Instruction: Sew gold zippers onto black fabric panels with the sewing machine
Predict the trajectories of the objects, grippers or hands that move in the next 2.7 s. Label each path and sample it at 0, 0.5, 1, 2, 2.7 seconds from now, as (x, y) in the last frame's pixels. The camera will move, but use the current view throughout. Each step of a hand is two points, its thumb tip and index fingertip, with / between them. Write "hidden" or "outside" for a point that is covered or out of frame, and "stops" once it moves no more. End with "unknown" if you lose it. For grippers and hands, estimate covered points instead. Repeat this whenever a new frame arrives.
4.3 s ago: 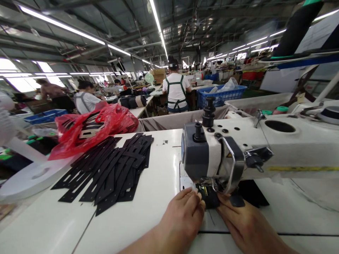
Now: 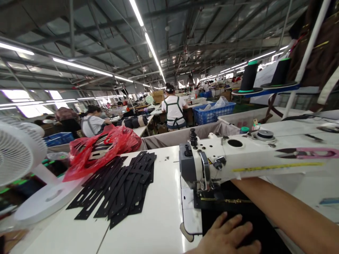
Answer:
black fabric panel with gold zipper: (236, 214) (255, 242) (248, 240) (236, 209) (237, 209)
left hand: outside/(260, 245) outside/(264, 246) (201, 216)/(203, 209) (201, 205)/(202, 206) (200, 203)/(201, 206)

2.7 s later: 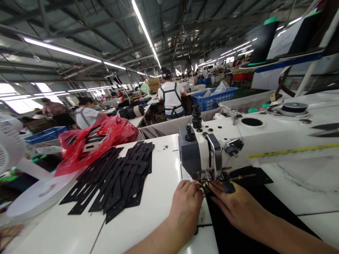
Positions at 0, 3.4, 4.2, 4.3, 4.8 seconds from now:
black fabric panel with gold zipper: (246, 198) (245, 220) (241, 233) (241, 235) (241, 229)
left hand: (204, 193)/(205, 195) (205, 210)/(206, 210) (207, 213)/(211, 203) (207, 212)/(211, 203) (209, 204)/(211, 200)
right hand: (215, 195)/(203, 184) (245, 166)/(243, 176) (222, 209)/(209, 195) (222, 209)/(209, 194) (221, 203)/(207, 190)

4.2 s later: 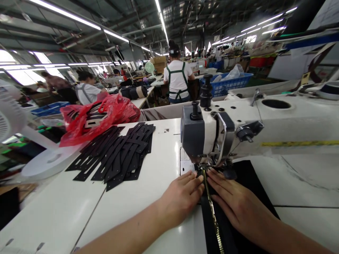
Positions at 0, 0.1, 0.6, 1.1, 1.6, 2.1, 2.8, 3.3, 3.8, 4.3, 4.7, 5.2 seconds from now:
black fabric panel with gold zipper: (233, 215) (233, 217) (234, 212) (237, 207) (236, 201) (237, 201) (224, 191) (222, 183) (224, 183) (221, 178) (229, 181) (230, 173)
left hand: (202, 194)/(207, 186) (202, 193)/(207, 186) (205, 187)/(207, 184) (197, 197)/(207, 183) (204, 202)/(210, 195) (207, 202)/(209, 195) (202, 185)/(207, 181) (201, 182)/(207, 178) (201, 185)/(205, 182) (197, 184)/(198, 176) (201, 190)/(204, 192) (201, 181)/(201, 185)
right hand: (218, 192)/(206, 178) (217, 193)/(206, 178) (217, 187)/(204, 174) (217, 207)/(208, 196) (224, 212)/(213, 200) (221, 208)/(209, 187) (214, 182)/(203, 170) (211, 170)/(205, 169) unknown

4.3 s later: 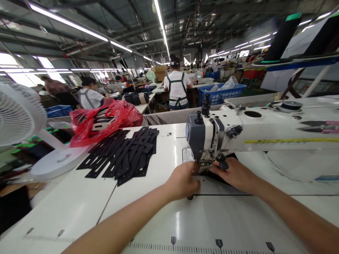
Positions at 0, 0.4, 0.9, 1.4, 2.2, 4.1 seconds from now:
black fabric panel with gold zipper: (218, 174) (225, 176) (225, 170) (222, 170) (218, 168) (240, 189)
left hand: (198, 180)/(199, 173) (202, 184)/(203, 186) (201, 177)/(201, 180) (201, 180)/(203, 177) (200, 174)/(201, 175) (219, 205)/(223, 200)
right hand: (211, 168)/(210, 173) (214, 187)/(204, 181) (215, 181)/(202, 175) (218, 181)/(205, 175) (217, 173)/(204, 170) unknown

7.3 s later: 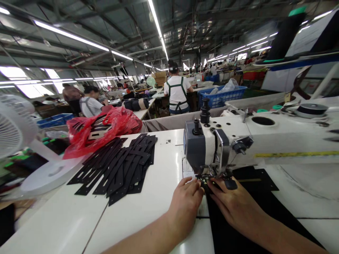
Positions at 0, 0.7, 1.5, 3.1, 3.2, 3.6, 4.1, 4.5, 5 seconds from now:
black fabric panel with gold zipper: (244, 205) (245, 206) (244, 204) outside outside outside outside outside (174, 248)
left hand: (203, 190)/(206, 192) (203, 186)/(206, 189) (200, 184)/(204, 188) outside outside outside outside/(167, 221) outside/(161, 223) outside
right hand: (216, 192)/(206, 185) (214, 188)/(205, 181) (213, 186)/(204, 182) unknown

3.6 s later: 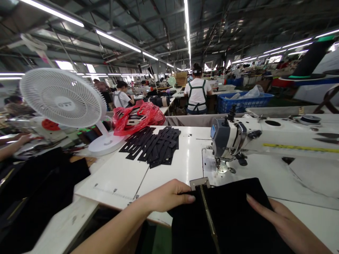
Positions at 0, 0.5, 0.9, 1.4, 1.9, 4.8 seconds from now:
black fabric panel with gold zipper: (222, 217) (208, 217) (207, 215) (197, 197) (185, 213) hidden
left hand: (196, 198)/(191, 207) (195, 210)/(193, 182) (191, 213)/(189, 182) (207, 230)/(206, 217) (180, 237)/(187, 219) unknown
right hand: (248, 193)/(240, 194) (218, 203)/(218, 179) (219, 205)/(219, 181) unknown

